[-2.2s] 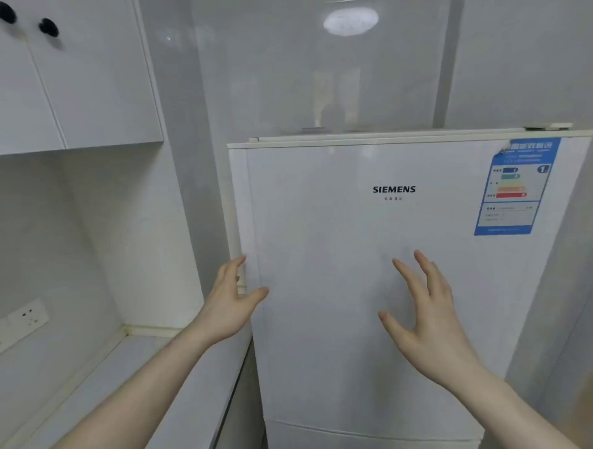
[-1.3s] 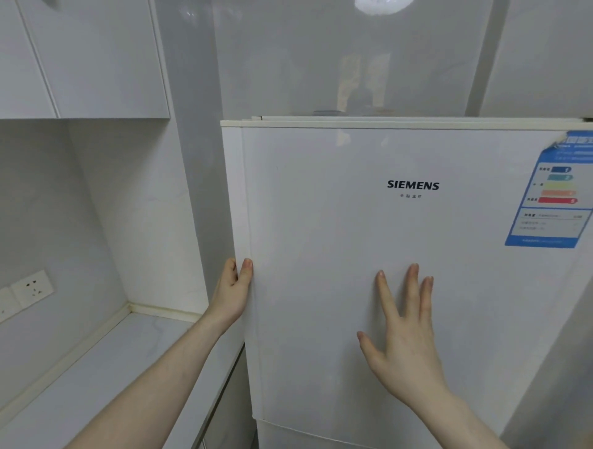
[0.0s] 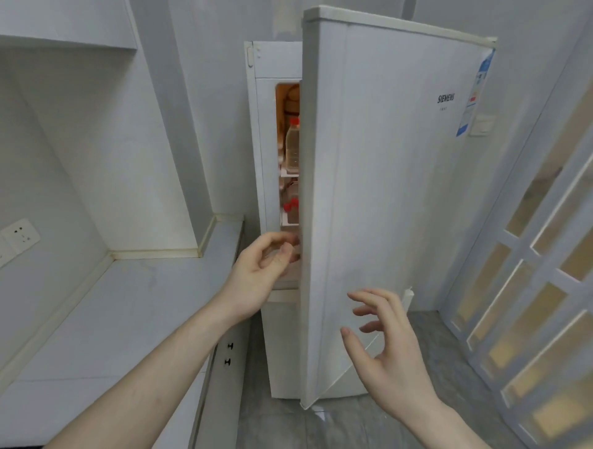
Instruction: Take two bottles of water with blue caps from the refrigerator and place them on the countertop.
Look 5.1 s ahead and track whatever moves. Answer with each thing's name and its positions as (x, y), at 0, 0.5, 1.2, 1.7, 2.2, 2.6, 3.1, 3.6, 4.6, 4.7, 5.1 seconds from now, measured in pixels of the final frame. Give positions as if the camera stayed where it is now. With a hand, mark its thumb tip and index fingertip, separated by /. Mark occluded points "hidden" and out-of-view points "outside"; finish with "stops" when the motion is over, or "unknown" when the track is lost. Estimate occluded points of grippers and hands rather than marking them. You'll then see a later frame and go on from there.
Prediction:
white refrigerator door: (385, 204) (458, 253) (529, 267) (566, 278) outside stops
small blue-capped water bottle: hidden (482, 263) (482, 263) (482, 263) (482, 263) (482, 263) (486, 266) (467, 245) (387, 323) (378, 336) outside
small blue-capped water bottle: hidden (513, 291) (513, 291) (513, 291) (513, 291) (513, 291) (513, 291) (513, 291) (520, 288) (524, 290) (400, 375)
left hand: (289, 246)/(296, 238) (294, 237)/(314, 243) (307, 253)/(320, 258) (345, 264)/(357, 269) (396, 276)/(409, 277) (498, 270)/(495, 242) (523, 278)/(513, 244) (514, 255)/(498, 224) (457, 350)/(438, 302) (452, 372)/(430, 321) outside
right hand: (346, 330)/(349, 297) (333, 379)/(331, 345) (421, 346)/(422, 324) (474, 343)/(483, 352) (516, 349)/(528, 356) (546, 346)/(560, 339) (558, 357)/(571, 347) (591, 335)/outside (558, 305)/(584, 265) (573, 317)/outside outside/(480, 425)

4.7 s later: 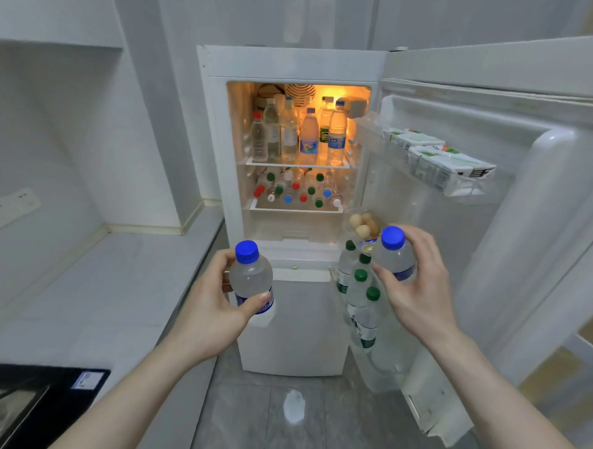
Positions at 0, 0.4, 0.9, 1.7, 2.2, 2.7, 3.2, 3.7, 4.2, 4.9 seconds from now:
small blue-capped water bottle: (252, 282) (129, 379) outside hidden hidden hidden hidden hidden hidden hidden
small blue-capped water bottle: (394, 261) (259, 314) (62, 410) outside hidden hidden hidden hidden hidden hidden
left hand: (266, 296)/(253, 258) (132, 410)/(114, 365) outside unknown
right hand: (378, 268)/(389, 233) (222, 353)/(228, 306) outside unknown

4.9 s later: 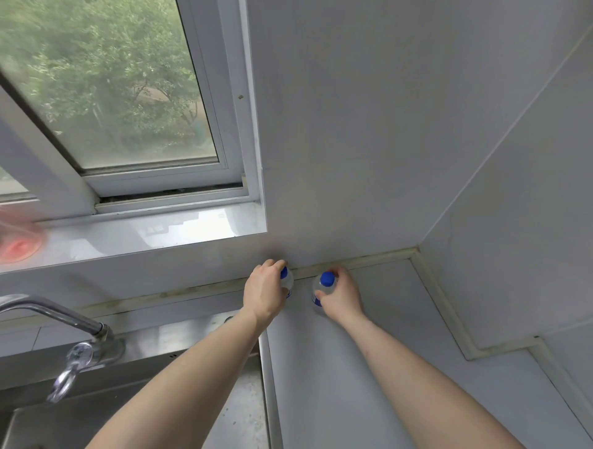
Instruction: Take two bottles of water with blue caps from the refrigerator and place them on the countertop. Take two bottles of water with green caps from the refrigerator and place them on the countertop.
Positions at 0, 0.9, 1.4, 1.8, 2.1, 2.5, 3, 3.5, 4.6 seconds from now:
small blue-capped water bottle: (285, 282) (284, 280) (285, 303) (285, 303) (285, 303) (285, 303) hidden hidden hidden
small blue-capped water bottle: (323, 290) (307, 277) (305, 286) (305, 286) (305, 286) hidden hidden hidden hidden
left hand: (284, 290)/(282, 271) (287, 291)/(281, 258) (296, 408)/(304, 357) outside outside unknown
right hand: (317, 292)/(328, 279) (308, 287)/(314, 257) (362, 418)/(367, 375) outside outside unknown

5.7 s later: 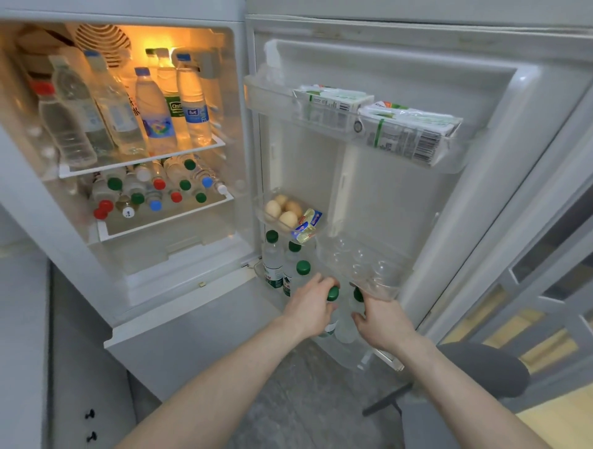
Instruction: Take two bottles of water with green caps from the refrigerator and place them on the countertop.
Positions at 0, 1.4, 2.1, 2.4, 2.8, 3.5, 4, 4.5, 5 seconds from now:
green-capped water bottle with label: (330, 313) (187, 374) outside outside hidden hidden hidden hidden hidden
green-capped clear bottle without label: (349, 318) (263, 337) (282, 422) outside outside hidden hidden hidden hidden
left hand: (336, 302)/(336, 285) (187, 354)/(181, 340) outside outside unknown
right hand: (355, 313)/(355, 288) (255, 327)/(242, 310) (274, 416)/(264, 419) outside unknown

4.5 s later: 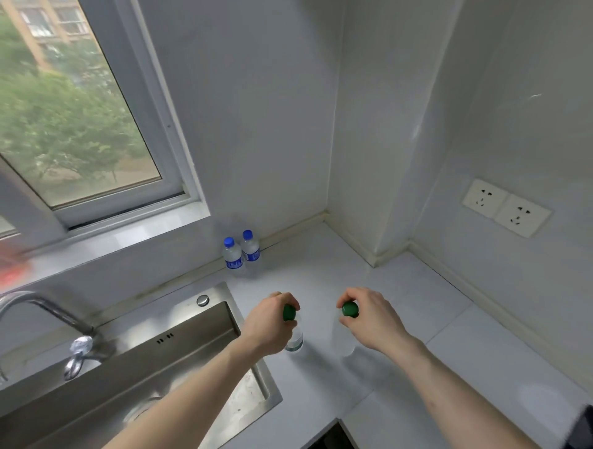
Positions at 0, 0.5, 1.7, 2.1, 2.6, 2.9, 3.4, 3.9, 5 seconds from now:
green-capped water bottle with label: (293, 331) (289, 307) (272, 237) (268, 226) (266, 226) (263, 222) (261, 226) (261, 226) hidden
green-capped clear bottle without label: (346, 331) (331, 307) (301, 241) (293, 230) (282, 222) (282, 222) (278, 216) (278, 216) hidden
left hand: (292, 318)/(297, 306) (287, 302)/(285, 282) (266, 234)/(267, 221) (262, 224)/(262, 211) (263, 227)/(261, 201) (253, 232)/(256, 207) (239, 258)/(240, 232) (292, 296)/(299, 267) outside
right hand: (343, 316)/(339, 306) (327, 306)/(331, 281) (300, 237)/(304, 223) (293, 226)/(296, 213) (280, 217)/(282, 204) (281, 219)/(285, 207) (282, 240)/(284, 215) (344, 297)/(344, 271) unknown

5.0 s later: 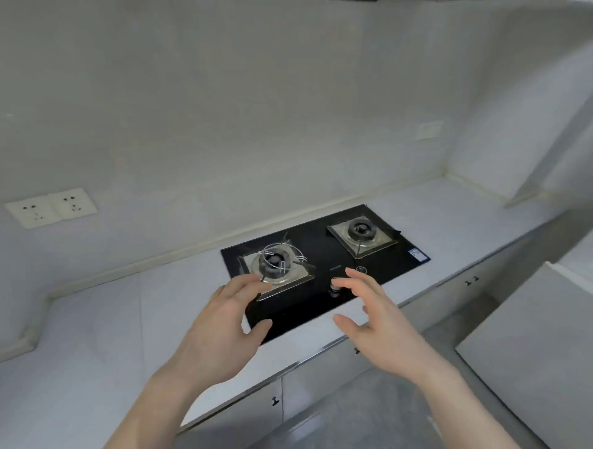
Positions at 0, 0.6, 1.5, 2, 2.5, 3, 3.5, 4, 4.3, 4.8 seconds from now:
left hand: (269, 316)/(273, 282) (562, 291)/(579, 266) outside outside outside outside outside outside outside (578, 235)/(588, 228)
right hand: (336, 315)/(333, 282) outside outside outside outside outside outside outside outside outside

